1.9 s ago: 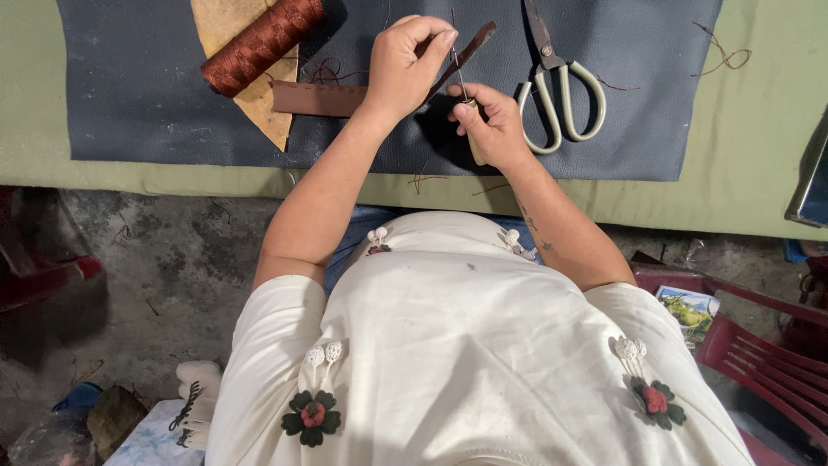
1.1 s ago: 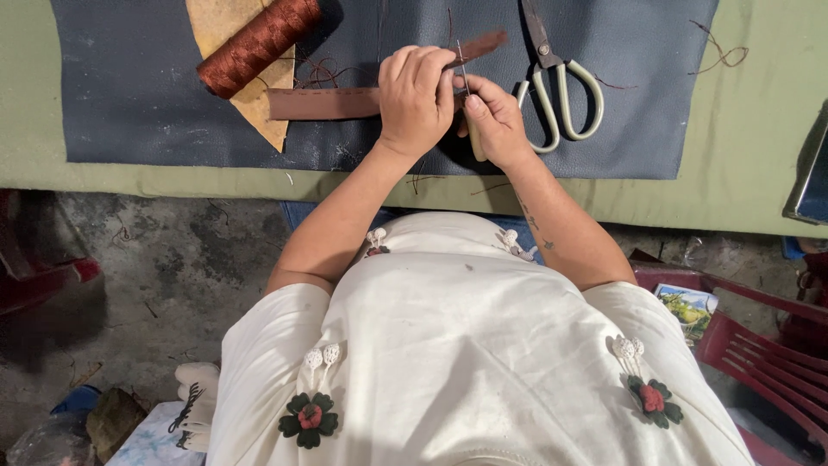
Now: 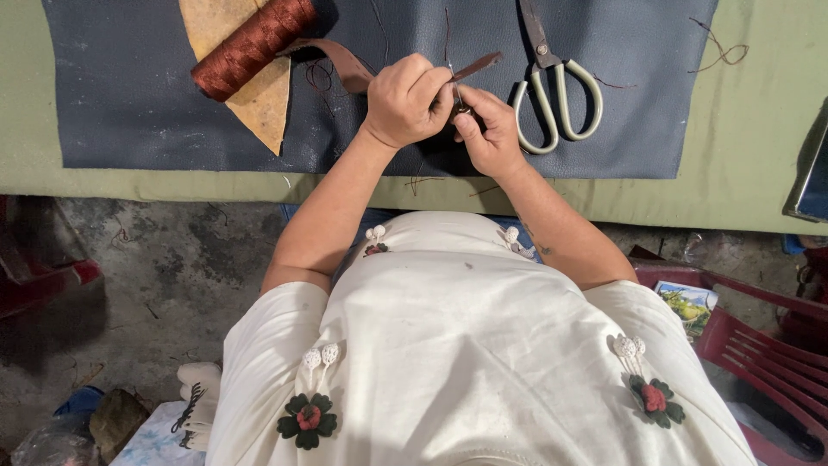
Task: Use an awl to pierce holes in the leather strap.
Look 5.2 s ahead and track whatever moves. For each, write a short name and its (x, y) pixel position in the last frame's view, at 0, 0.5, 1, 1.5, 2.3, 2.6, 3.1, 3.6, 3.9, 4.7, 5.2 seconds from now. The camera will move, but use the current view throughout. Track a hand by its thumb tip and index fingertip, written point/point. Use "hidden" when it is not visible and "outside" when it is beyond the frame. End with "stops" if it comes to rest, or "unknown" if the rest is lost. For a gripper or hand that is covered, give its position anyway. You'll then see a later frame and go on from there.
brown leather strap: (366, 82) (367, 85) (362, 81) (356, 76) (355, 76) (350, 74) stops
left hand: (442, 76)/(443, 81) (447, 77)/(450, 75) (438, 68)/(435, 70) (428, 53)/(428, 65) (429, 56)/(424, 70) (426, 56)/(422, 66) (426, 56)/(424, 67) (424, 57)/(419, 67) (423, 56)/(417, 65) (420, 50)/(413, 61) (416, 45)/(412, 57)
right hand: (458, 118)/(449, 89) (458, 116)/(454, 82) (452, 106)/(448, 74) (443, 101)/(441, 69) (453, 116)/(453, 78) (453, 111)/(440, 84) (452, 116)/(446, 82) (457, 111)/(437, 89) (454, 112)/(437, 85) (454, 104)/(438, 75) (450, 99)/(429, 76)

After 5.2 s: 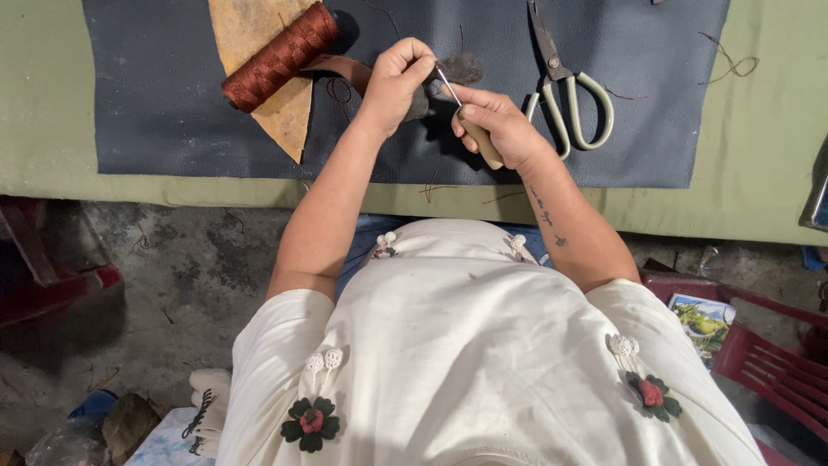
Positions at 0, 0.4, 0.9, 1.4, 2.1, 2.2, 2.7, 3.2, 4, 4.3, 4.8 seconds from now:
brown leather strap: (366, 80) (367, 82) (366, 80) (416, 110) (412, 108) (413, 108) (409, 109) (411, 106) (417, 109) stops
wooden-handled awl: (470, 122) (469, 122) (469, 111) (478, 125) (471, 114) (471, 117) (470, 118) (460, 104) (473, 112) (483, 99) (484, 98)
left hand: (431, 58)/(428, 69) (437, 60)/(439, 68) (437, 59)/(434, 70) (438, 74)/(431, 79) (433, 73)/(425, 77) (432, 73)/(426, 78) (432, 61)/(421, 73) (430, 53)/(425, 64) (446, 70)/(443, 64) stops
right hand: (464, 109)/(443, 88) (459, 111)/(447, 82) (460, 113)/(450, 78) (468, 120)/(448, 91) (464, 120)/(447, 87) (464, 119)/(445, 90) (463, 111)/(442, 85) (453, 108)/(446, 74) (471, 100)/(454, 97) (469, 104)/(468, 89) (470, 96)/(464, 96)

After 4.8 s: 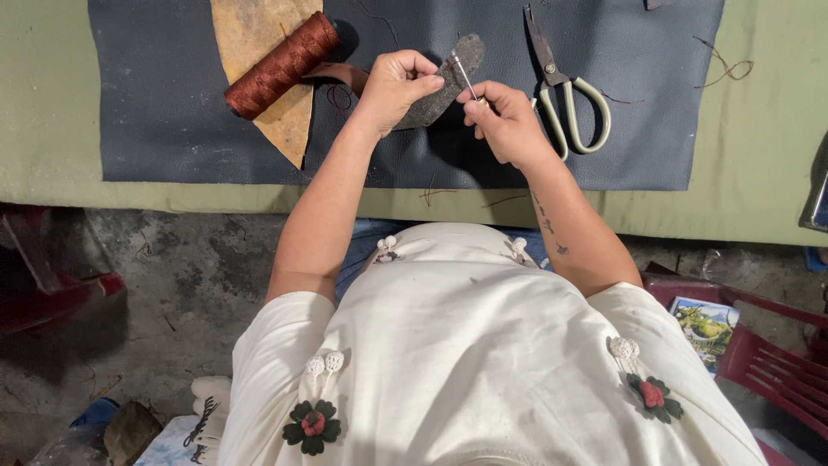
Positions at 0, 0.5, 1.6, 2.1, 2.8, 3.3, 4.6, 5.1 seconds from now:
brown leather strap: (417, 115) (416, 117) (363, 90) (364, 88) (363, 89) (364, 89) (485, 103) (476, 133)
wooden-handled awl: (480, 105) (476, 107) (541, 78) (523, 89) (519, 90) (517, 90) (511, 81) (486, 122)
left hand: (444, 82)/(438, 80) (446, 82)/(439, 81) (435, 73)/(429, 78) (431, 75)/(425, 83) (431, 75)/(424, 75) (431, 74)/(424, 75) (444, 87)/(419, 49) (448, 97)/(454, 52)
right hand: (467, 103)/(461, 103) (460, 112)/(460, 103) (526, 69)/(521, 63) (506, 89)/(506, 77) (501, 90)/(505, 78) (501, 90)/(504, 77) (475, 82)/(475, 62) (459, 138)/(443, 126)

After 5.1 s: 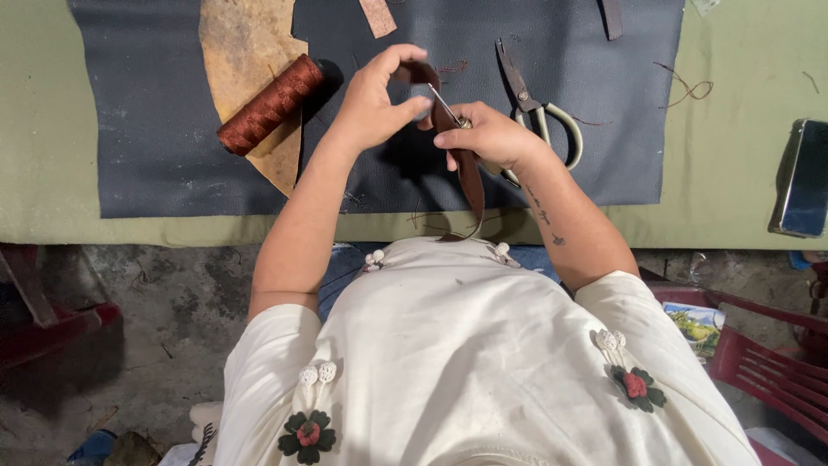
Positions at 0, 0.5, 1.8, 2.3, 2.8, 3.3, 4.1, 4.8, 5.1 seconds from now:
brown leather strap: (453, 136) (439, 92) (463, 71) (462, 71) (461, 72) (462, 72) (464, 76) (466, 85) (466, 84)
wooden-handled awl: (462, 124) (519, 89) (430, 127) (430, 125) (432, 126) (432, 126) (435, 129) stops
left hand: (423, 102)/(426, 59) (390, 78)/(375, 85) (387, 88)/(406, 73) (390, 87)/(407, 73) (390, 89)/(406, 74) (397, 81)/(406, 76) stops
right hand: (436, 141)/(421, 130) (502, 115)/(489, 77) (418, 123)/(412, 93) (420, 126)/(412, 94) (421, 125)/(411, 96) (421, 123)/(411, 98) (424, 126)/(410, 103) (424, 129)/(410, 116) (424, 127)/(412, 115)

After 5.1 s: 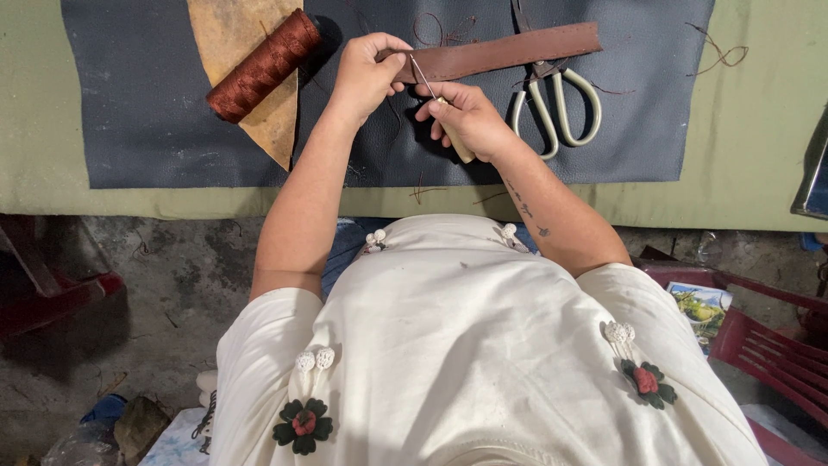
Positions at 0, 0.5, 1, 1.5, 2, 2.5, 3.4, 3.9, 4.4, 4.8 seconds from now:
brown leather strap: (476, 57) (478, 56) (482, 58) (479, 58) (478, 53) (471, 47) (474, 38) (463, 48) (470, 45) (473, 37)
left hand: (402, 56)/(413, 53) (405, 60)/(411, 60) (409, 71)/(411, 67) (407, 74)/(411, 70) (406, 71)/(407, 60) (411, 89)/(406, 82) (416, 46)/(421, 44) (424, 73)/(426, 78) unknown
right hand: (429, 104)/(417, 91) (425, 102)/(412, 91) (427, 102)/(413, 97) (423, 96)/(406, 95) (423, 97)/(411, 89) (426, 98)/(416, 82) (423, 101)/(412, 86) (413, 110)/(403, 99) (419, 109)/(417, 95) (422, 104)/(417, 92)

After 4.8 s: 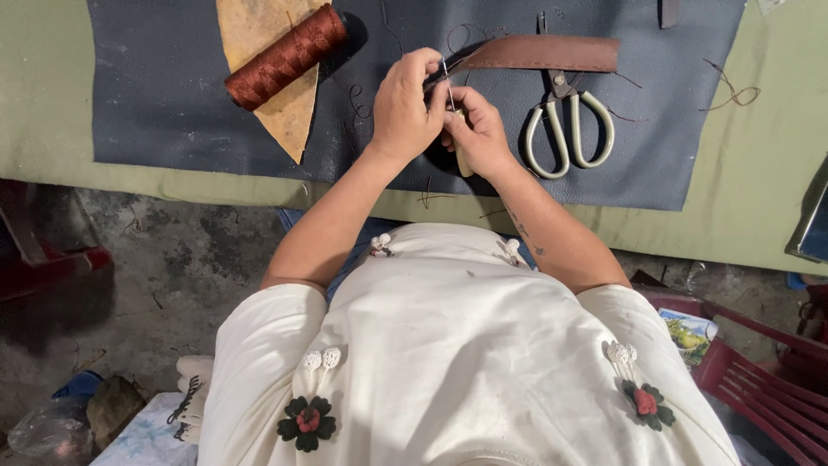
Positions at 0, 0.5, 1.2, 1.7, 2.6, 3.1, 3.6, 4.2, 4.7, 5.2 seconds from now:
brown leather strap: (502, 52) (501, 54) (497, 47) (494, 37) (496, 36) (496, 39) (493, 44) (490, 53) (502, 44) (493, 49)
left hand: (441, 84)/(439, 62) (434, 78)/(437, 76) (428, 81)/(432, 79) (426, 84)/(429, 77) (441, 77)/(444, 80) (434, 72)/(437, 78) (430, 55)/(431, 58) (452, 52)/(444, 58) (477, 37)/(473, 8) (438, 79)/(445, 50)
right hand: (443, 113)/(439, 99) (440, 114)/(436, 95) (440, 110)/(434, 99) (443, 108)/(437, 94) (447, 114)/(449, 80) (443, 117)/(447, 79) (446, 118)/(444, 87) (437, 121)/(434, 91) (439, 120)/(439, 117) (445, 112)/(445, 87)

